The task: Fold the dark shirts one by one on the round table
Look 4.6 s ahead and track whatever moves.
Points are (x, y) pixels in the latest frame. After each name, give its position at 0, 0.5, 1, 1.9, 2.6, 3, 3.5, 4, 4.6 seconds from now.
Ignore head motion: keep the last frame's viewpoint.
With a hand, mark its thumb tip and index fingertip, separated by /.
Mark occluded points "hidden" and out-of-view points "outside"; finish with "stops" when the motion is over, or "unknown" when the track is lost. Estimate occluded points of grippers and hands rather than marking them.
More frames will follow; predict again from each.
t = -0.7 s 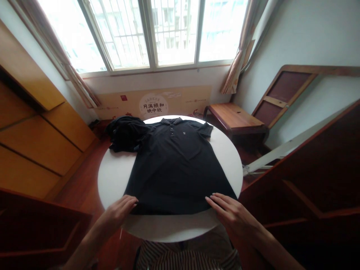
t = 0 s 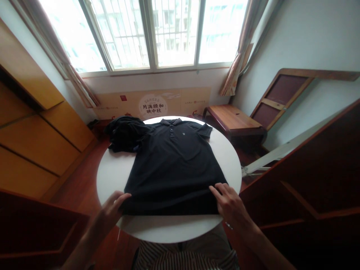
left hand: (118, 205)/(130, 199) (114, 214)/(115, 224) unknown
right hand: (220, 196)/(207, 188) (249, 209)/(234, 206) (213, 179)/(211, 179) (207, 127)/(210, 130) (209, 124)/(211, 122) (184, 136)/(188, 135) (187, 130)/(190, 127) (182, 130)/(185, 125) (169, 164)/(167, 156)

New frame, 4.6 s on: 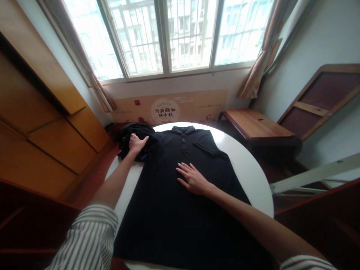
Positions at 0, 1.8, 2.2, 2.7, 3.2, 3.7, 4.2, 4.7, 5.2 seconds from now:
left hand: (147, 137)/(135, 135) (157, 134)/(156, 133) (158, 134)/(156, 134) (157, 134)/(156, 134) (157, 134)/(156, 134) (157, 134)/(156, 134) (155, 133)/(154, 133) (159, 138)/(159, 135) (136, 200)/(131, 195)

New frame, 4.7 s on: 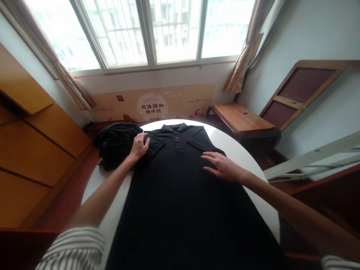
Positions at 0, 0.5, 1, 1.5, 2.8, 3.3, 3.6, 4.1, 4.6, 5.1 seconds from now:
black polo shirt: (181, 180) (181, 180) (181, 180) (181, 180) (183, 181) (182, 177) (183, 179) (191, 222) (191, 221) (189, 215)
left hand: (149, 140)/(148, 136) (125, 221)/(119, 215) (121, 237)/(117, 230) (171, 175)/(171, 165) (142, 133)/(142, 135) (151, 130)/(145, 131) (146, 122)/(143, 121) (114, 248)/(123, 250) (125, 190)/(128, 185) (136, 175)/(132, 177)
right hand: (204, 167)/(200, 157) (264, 236)/(266, 214) (277, 240)/(271, 219) (185, 173)/(183, 163) (205, 135)/(207, 135) (197, 126)/(201, 125) (205, 116)/(207, 116) (272, 230)/(262, 231) (245, 180)/(240, 174) (224, 158)/(228, 163)

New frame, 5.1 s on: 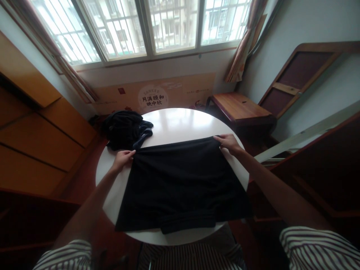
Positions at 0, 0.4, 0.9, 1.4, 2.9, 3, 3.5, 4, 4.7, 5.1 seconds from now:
black polo shirt: (181, 181) (182, 182) (182, 157) (180, 157) (180, 157) (180, 157) (183, 157) (179, 155) (180, 157) (182, 156)
left hand: (138, 151)/(135, 154) (140, 151)/(137, 152) (147, 127)/(144, 126) (170, 172)/(172, 158) (174, 147)/(176, 141) (171, 146)/(171, 139) (186, 150)/(188, 148) (218, 169)/(218, 170) (172, 140)/(172, 134) (145, 136)/(144, 131)
right hand: (211, 136)/(215, 141) (211, 139)/(213, 139) (210, 124)/(213, 125) (188, 155)/(184, 146) (176, 148)/(176, 141) (182, 143)/(184, 136) (213, 127)/(213, 129) (208, 127)/(212, 128) (185, 141)/(186, 135) (199, 136)/(202, 130)

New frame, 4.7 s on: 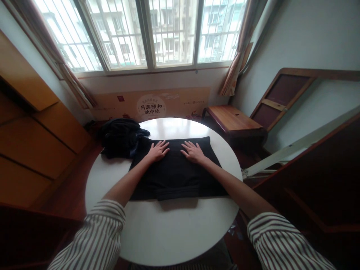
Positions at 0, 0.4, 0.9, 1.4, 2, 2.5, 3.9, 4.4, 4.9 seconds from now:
left hand: (168, 149)/(168, 142) (142, 144)/(141, 138) (141, 139)/(140, 139) (136, 150)/(134, 154) (171, 187)/(173, 171) (160, 183)/(167, 177) (207, 187)/(207, 186) (184, 187)/(186, 187) (138, 181)/(148, 176)
right hand: (181, 151)/(182, 144) (194, 146)/(198, 140) (140, 185)/(139, 173) (152, 178)/(149, 172) (173, 185)/(171, 171) (200, 180)/(195, 171) (206, 142)/(208, 144) (196, 140)/(198, 138) (154, 156)/(156, 159)

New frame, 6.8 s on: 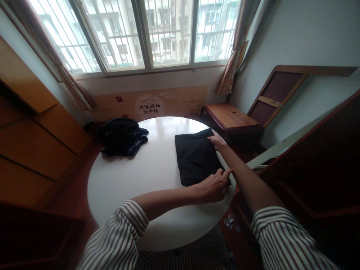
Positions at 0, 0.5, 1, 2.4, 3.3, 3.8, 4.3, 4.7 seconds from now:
black polo shirt: (198, 157) (199, 161) stops
left hand: (225, 188)/(232, 169) (183, 184)/(185, 176) (181, 193)/(183, 186) (191, 168)/(192, 168) (196, 188)/(199, 182) (192, 169)/(191, 171) (180, 137)/(179, 137) (177, 138)/(179, 135)
right hand: (205, 137)/(204, 132) (211, 159)/(210, 150) (214, 163)/(217, 151) (204, 132)/(208, 132) (189, 137)/(190, 136) (193, 133)/(192, 133) (206, 142)/(214, 147) (212, 151)/(217, 149)

